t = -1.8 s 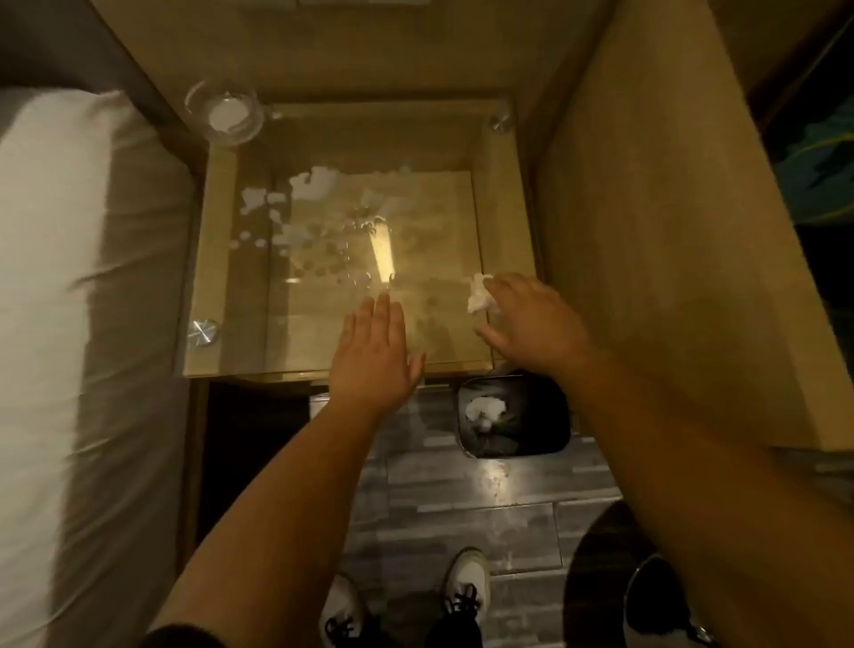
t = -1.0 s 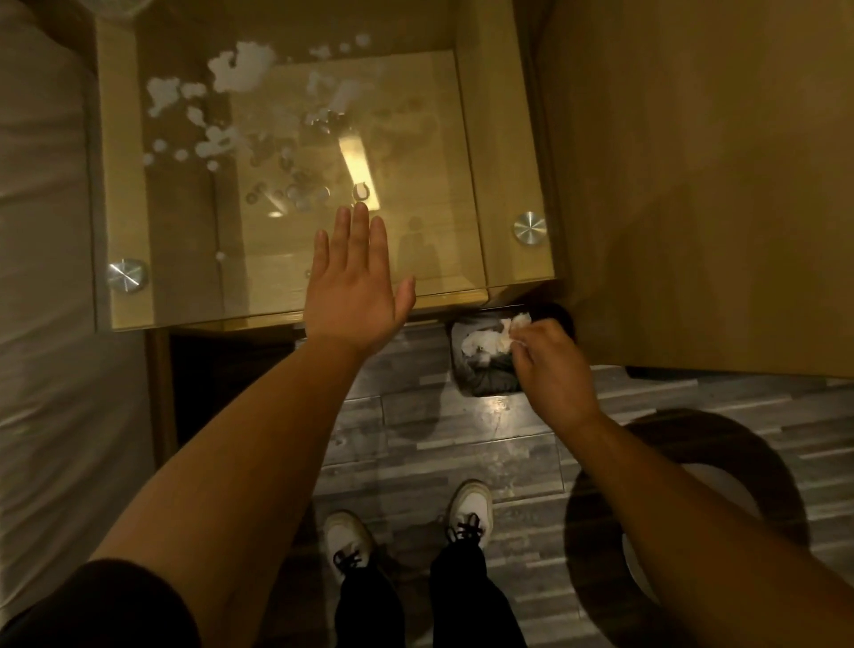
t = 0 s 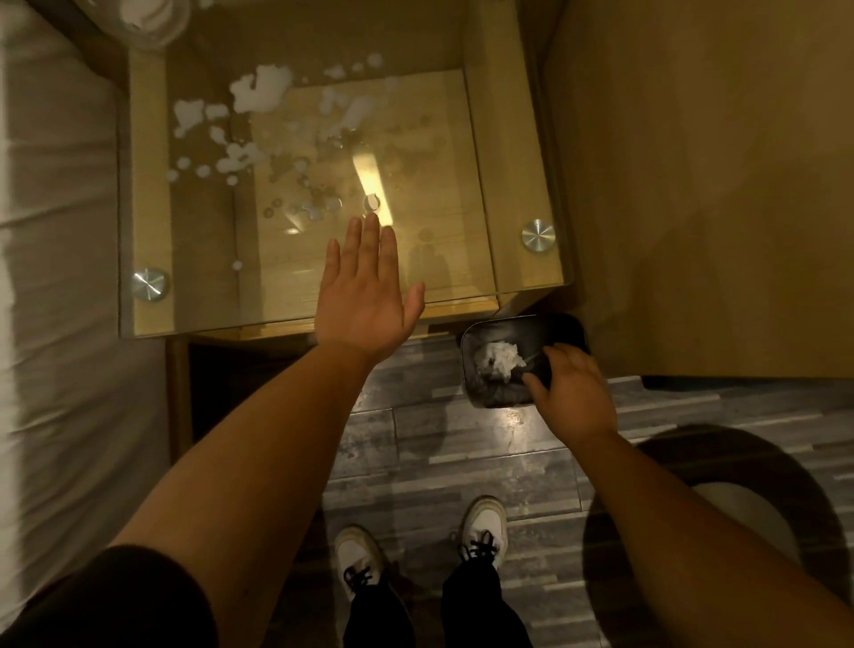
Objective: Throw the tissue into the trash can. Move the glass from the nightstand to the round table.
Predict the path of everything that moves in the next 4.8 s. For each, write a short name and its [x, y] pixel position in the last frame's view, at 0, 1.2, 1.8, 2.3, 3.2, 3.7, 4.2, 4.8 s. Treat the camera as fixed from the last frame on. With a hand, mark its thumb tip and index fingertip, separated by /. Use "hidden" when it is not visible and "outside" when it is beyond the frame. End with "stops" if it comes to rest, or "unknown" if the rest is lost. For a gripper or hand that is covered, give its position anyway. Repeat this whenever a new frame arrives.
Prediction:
round clear glass dish: [141, 13] [141, 13] [141, 13] [141, 13] outside outside outside outside
left hand: [418, 277]/[381, 226] [224, 249]/[84, 121] [76, 104]/outside [128, 58]/outside [136, 0]/outside outside outside outside
right hand: [528, 377]/[547, 353] [345, 235]/[377, 76] [166, 94]/outside [153, 50]/outside [142, 13]/outside outside unknown

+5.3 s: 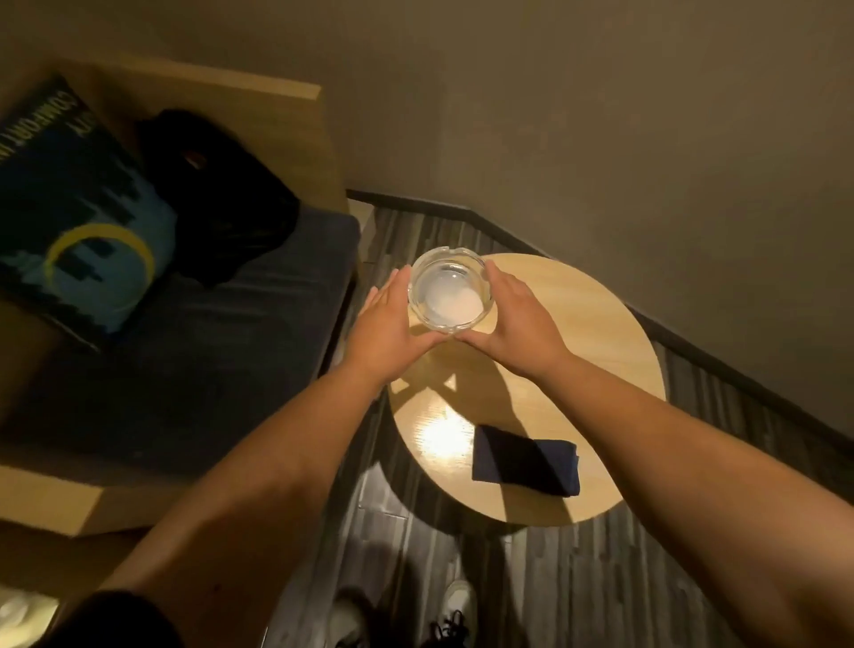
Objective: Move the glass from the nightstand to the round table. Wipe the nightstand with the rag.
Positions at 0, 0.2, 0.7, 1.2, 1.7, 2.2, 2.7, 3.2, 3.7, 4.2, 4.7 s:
round clear glass dish: [450, 290] [489, 311] [503, 355] [504, 360] [504, 360] [505, 361] [505, 361] [505, 361] [505, 361] hidden hidden
dark blue folded rag: [526, 461] [526, 461] [526, 461] [526, 461] [526, 461] [526, 461] [526, 461] [503, 507] [249, 640] outside outside
left hand: [457, 329]/[416, 268] [489, 346]/[458, 287] [502, 384]/[481, 333] [499, 387]/[480, 334] [498, 387]/[478, 334] [502, 400]/[494, 359] [565, 512]/[548, 439] [505, 517]/[523, 481] outside/[226, 602] outside outside
right hand: [447, 328]/[480, 259] [484, 346]/[521, 284] [495, 383]/[532, 340] [500, 388]/[534, 342] [501, 389]/[535, 343] [557, 387]/[583, 348] [607, 468]/[627, 426] [572, 509]/[579, 469] [295, 615]/[297, 539] outside outside

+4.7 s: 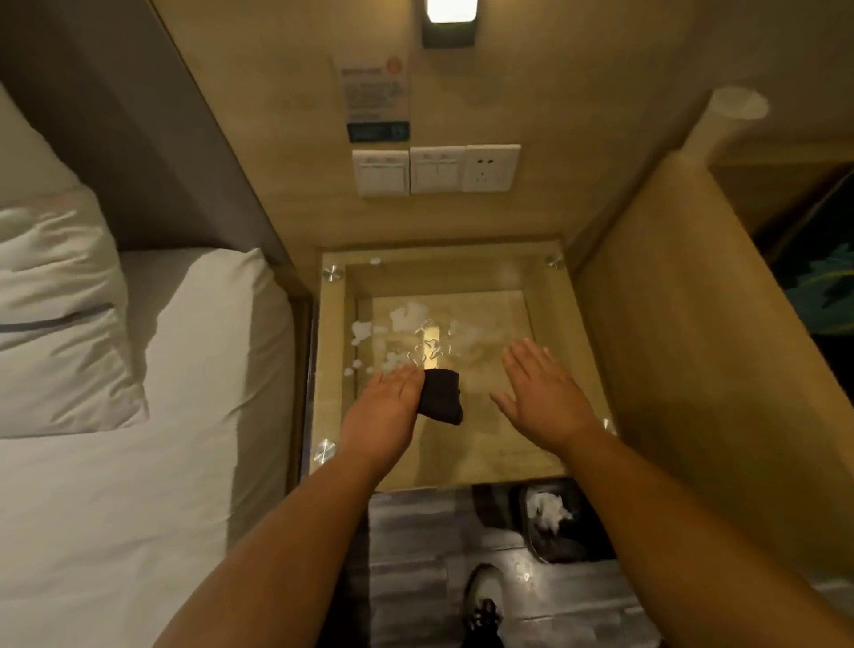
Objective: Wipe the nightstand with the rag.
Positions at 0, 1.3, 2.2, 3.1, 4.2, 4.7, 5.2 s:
dark blue folded rag: [427, 395] [326, 220] [346, 345] [376, 474] [394, 333] [402, 456] [422, 467]
left hand: [406, 397]/[421, 354] [324, 238]/[319, 225] [361, 362]/[359, 331] [354, 454]/[357, 452] [413, 348]/[409, 318] [422, 486]/[415, 447] [405, 448]/[420, 449]
right hand: [492, 389]/[504, 345] [478, 341]/[491, 322] [482, 345]/[490, 315] stops

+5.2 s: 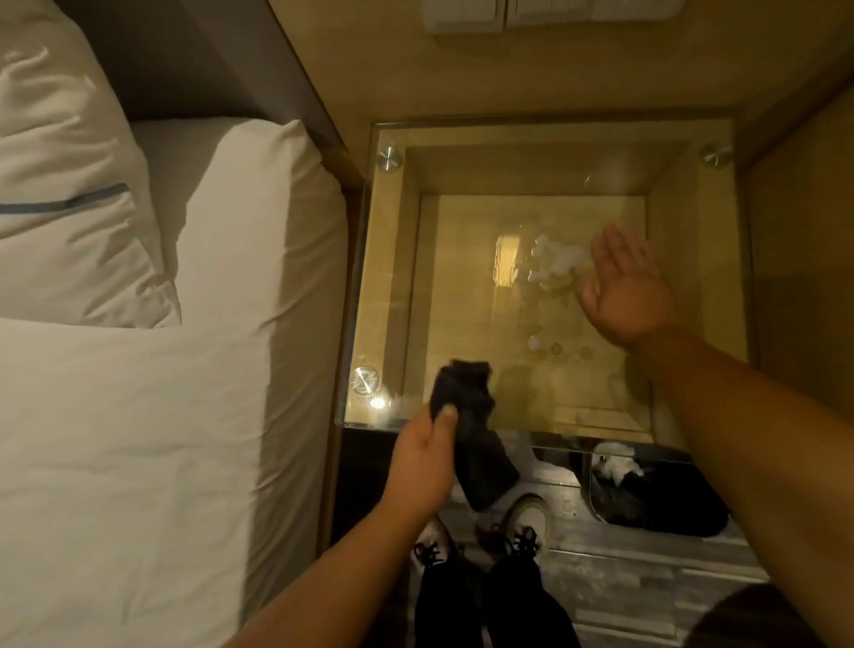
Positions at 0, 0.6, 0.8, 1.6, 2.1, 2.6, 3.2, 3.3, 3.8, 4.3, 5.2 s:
dark blue folded rag: [471, 430] [529, 132] [529, 138] [509, 423] [537, 465] [583, 57] [583, 179] [579, 219] [553, 419] [571, 449] [680, 209]
left hand: [453, 405]/[472, 408] [544, 149]/[549, 117] [546, 162]/[550, 122] [532, 472]/[534, 419] [522, 460]/[539, 478] [585, 85]/[585, 85] [601, 208]/[607, 167] [597, 249]/[602, 209] [572, 470]/[576, 422] [565, 409]/[578, 410] [700, 238]/[714, 194]
right hand: [585, 278]/[599, 237] [583, 280]/[597, 243] [585, 279]/[598, 244] [593, 278]/[599, 238] [654, 290]/[679, 256] [650, 295]/[676, 261] [650, 296]/[673, 261] [653, 296]/[674, 261] [661, 292]/[673, 257] [689, 301]/[691, 266] [787, 297]/[799, 268]

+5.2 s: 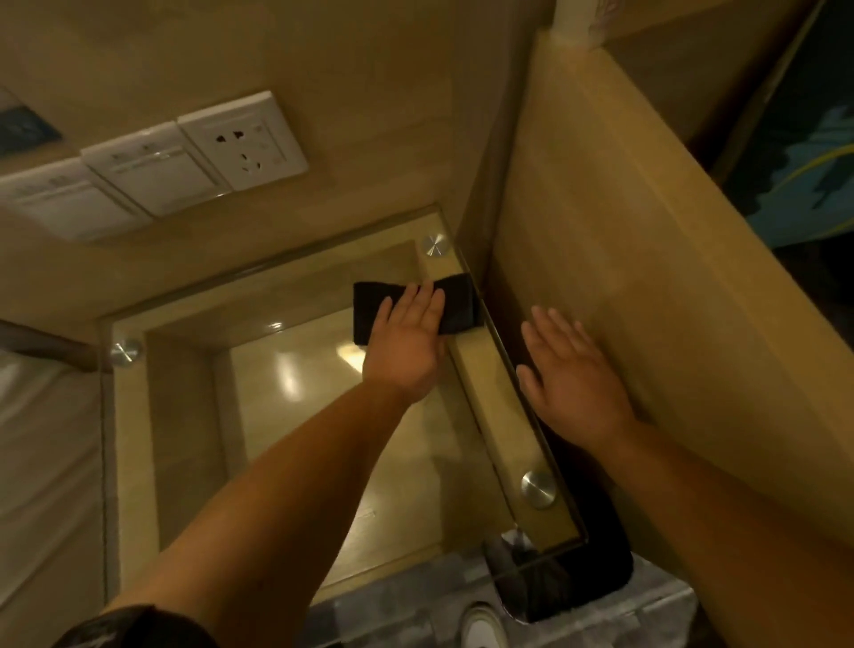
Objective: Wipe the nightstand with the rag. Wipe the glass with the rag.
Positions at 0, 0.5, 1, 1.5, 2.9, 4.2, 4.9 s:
dark blue folded rag: [415, 309] [435, 504] [404, 616] hidden outside outside outside
left hand: [443, 329]/[438, 285] [454, 584]/[456, 506] outside/[431, 618] outside outside outside outside
right hand: [522, 364]/[530, 326] [527, 434]/[540, 389] outside/[509, 576] outside outside outside outside

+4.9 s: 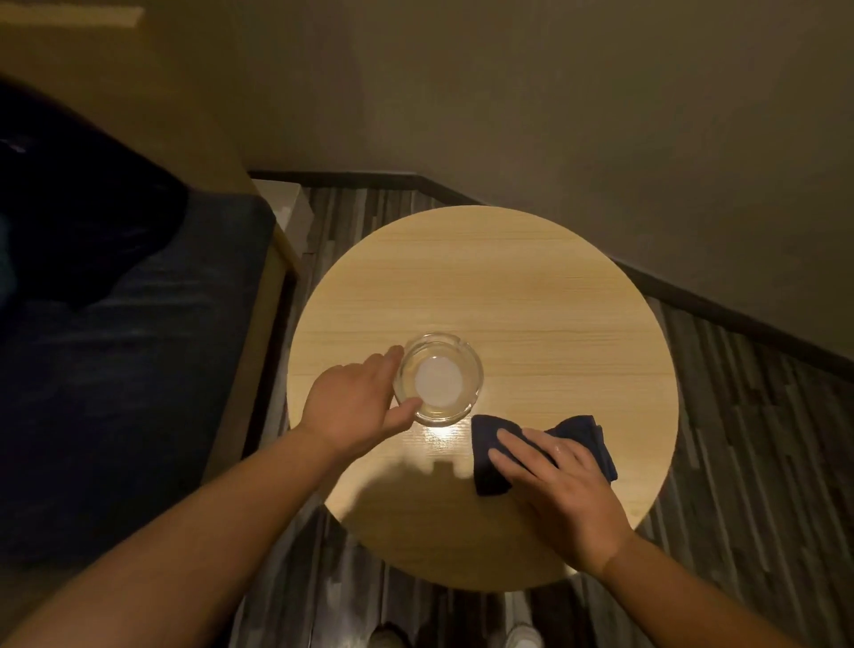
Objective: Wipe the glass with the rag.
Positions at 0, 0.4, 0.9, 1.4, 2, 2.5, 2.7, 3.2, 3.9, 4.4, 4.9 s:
dark blue folded rag: [542, 453] [543, 440] [457, 374] [430, 388] [416, 367] [414, 371] [418, 379] [414, 384] [410, 355] [419, 388] [433, 365]
right hand: [529, 485]/[494, 448] [508, 470]/[502, 436] [455, 391]/[447, 368] [432, 398]/[426, 388] [416, 364]/[416, 354] [415, 375]/[415, 357] [430, 388]/[414, 383] [426, 392]/[410, 391] [411, 351]/[415, 350] [419, 388]/[420, 386] [441, 358]/[447, 363]

